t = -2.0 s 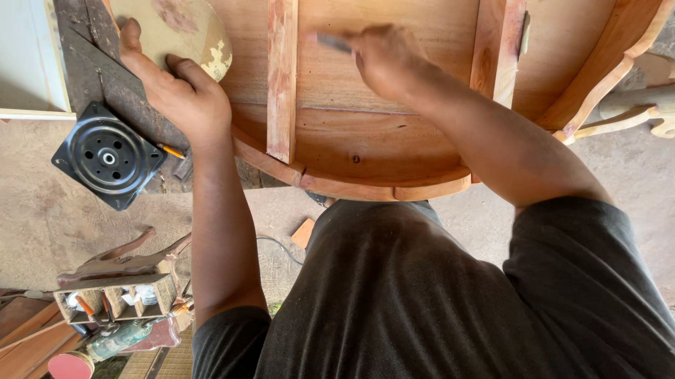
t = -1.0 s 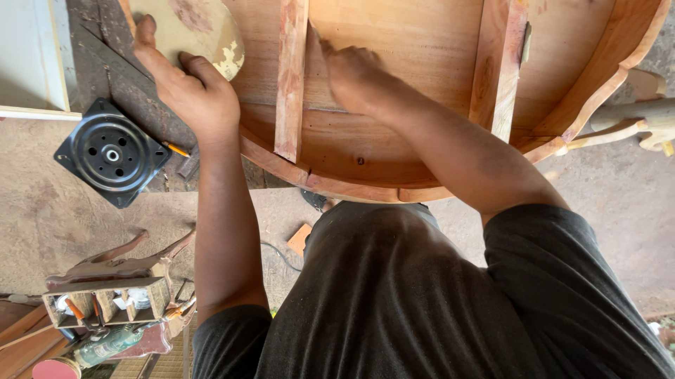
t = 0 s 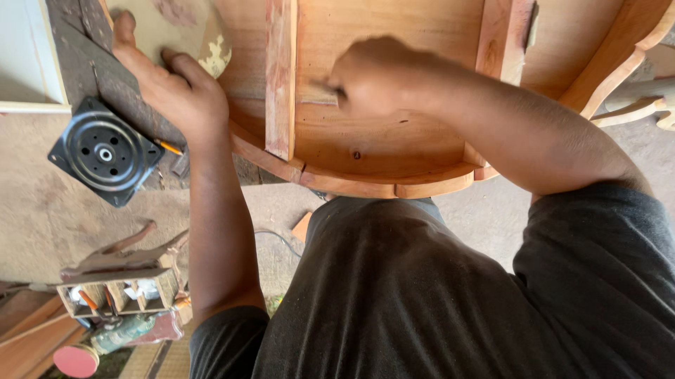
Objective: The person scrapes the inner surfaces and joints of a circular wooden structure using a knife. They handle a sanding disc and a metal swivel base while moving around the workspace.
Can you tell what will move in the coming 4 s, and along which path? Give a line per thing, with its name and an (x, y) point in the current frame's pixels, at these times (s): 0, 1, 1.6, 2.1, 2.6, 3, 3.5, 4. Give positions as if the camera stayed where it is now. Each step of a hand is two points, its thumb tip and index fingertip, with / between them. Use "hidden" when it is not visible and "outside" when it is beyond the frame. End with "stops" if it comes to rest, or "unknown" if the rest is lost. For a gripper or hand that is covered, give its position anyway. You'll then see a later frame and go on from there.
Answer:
small knife with dark handle: (329, 89) (337, 72) (329, 150) (339, 128) (349, 138) (355, 150) (381, 151) (414, 177)
round beige sanding disc: (175, 26) (175, 31) (186, 48) (194, 54) (202, 59) (208, 64) (209, 72) (205, 71)
right hand: (347, 88)/(351, 84) (362, 79)/(347, 68) (357, 142)/(332, 123) (358, 138)/(349, 128) (370, 147)/(359, 130) (376, 165)/(367, 146) (391, 169)/(390, 155) (419, 192)/(425, 172)

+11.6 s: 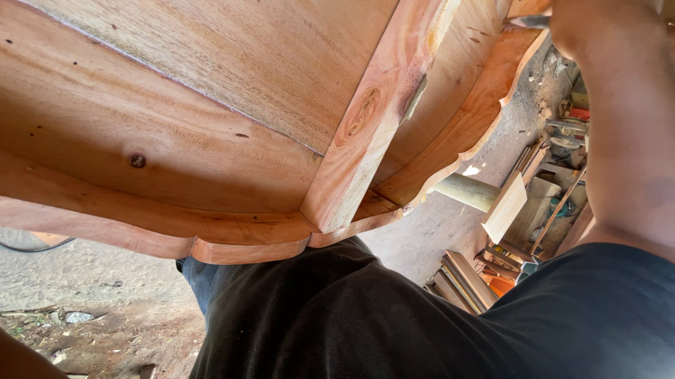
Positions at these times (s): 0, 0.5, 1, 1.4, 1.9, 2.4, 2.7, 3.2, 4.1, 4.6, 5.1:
small knife with dark handle: (532, 21) (531, 27) (469, 45) (472, 152) (356, 186) (284, 254) (292, 268) (291, 269) (179, 339) (83, 257) (114, 179)
right hand: (572, 27)/(561, 15) (566, 32)/(570, 22) (498, 79)/(483, 53) (464, 178)/(474, 154) (349, 209)/(360, 186) (271, 275)/(292, 249) (273, 290)/(289, 267) (274, 291)/(291, 266) (138, 378)/(184, 340) (37, 327)/(95, 280) (62, 195)/(109, 169)

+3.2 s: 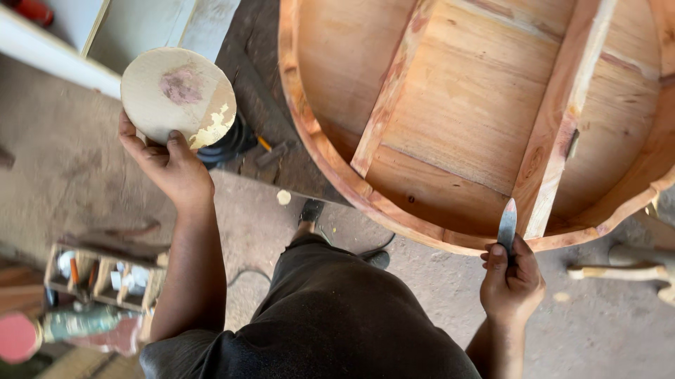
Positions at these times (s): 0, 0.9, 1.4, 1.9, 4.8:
small knife with dark handle: (507, 232) (452, 259) (422, 206) (425, 184) (414, 343)
round beige sanding disc: (178, 98) outside outside stops
left hand: (177, 136)/(131, 111) (340, 5)/outside (334, 27)/(344, 25) (331, 23)/(333, 29) unknown
right hand: (499, 244)/(506, 232) (435, 274)/(454, 260) (409, 230)/(426, 214) (409, 191)/(420, 184) (409, 348)/(405, 345)

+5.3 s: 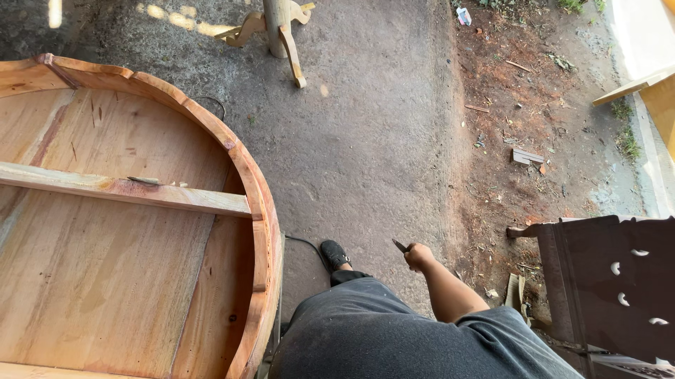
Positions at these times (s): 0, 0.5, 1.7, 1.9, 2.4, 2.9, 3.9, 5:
small knife with dark handle: (402, 247) (383, 230) (249, 258) (251, 257) (203, 220) (215, 192) (204, 203) (181, 202)
right hand: (405, 252)/(403, 255) (384, 235)/(383, 227) (271, 259)/(249, 254) (272, 258)/(253, 252) (218, 211)/(202, 219) (235, 171)/(216, 194) (215, 176)/(199, 197) (167, 190)/(163, 180)

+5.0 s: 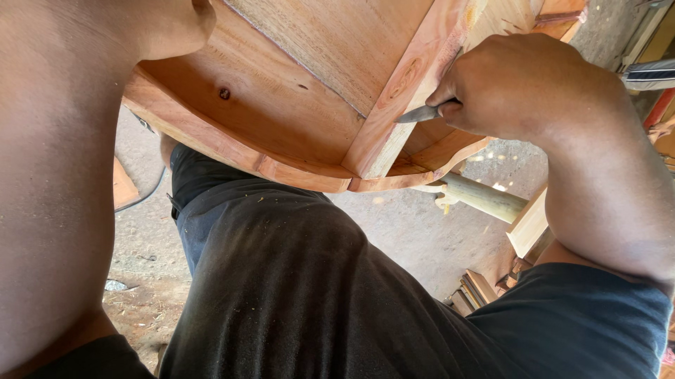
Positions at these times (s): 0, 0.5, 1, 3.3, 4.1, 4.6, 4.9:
small knife with dark handle: (422, 114) (415, 119) (278, 83) (258, 84) (260, 100) (281, 93) (450, 135)
right hand: (452, 113)/(460, 109) (447, 126)/(459, 124) (313, 88)/(292, 77) (289, 94)/(273, 90) (290, 113)/(267, 107) (338, 93)/(300, 85) (455, 151)/(475, 127)

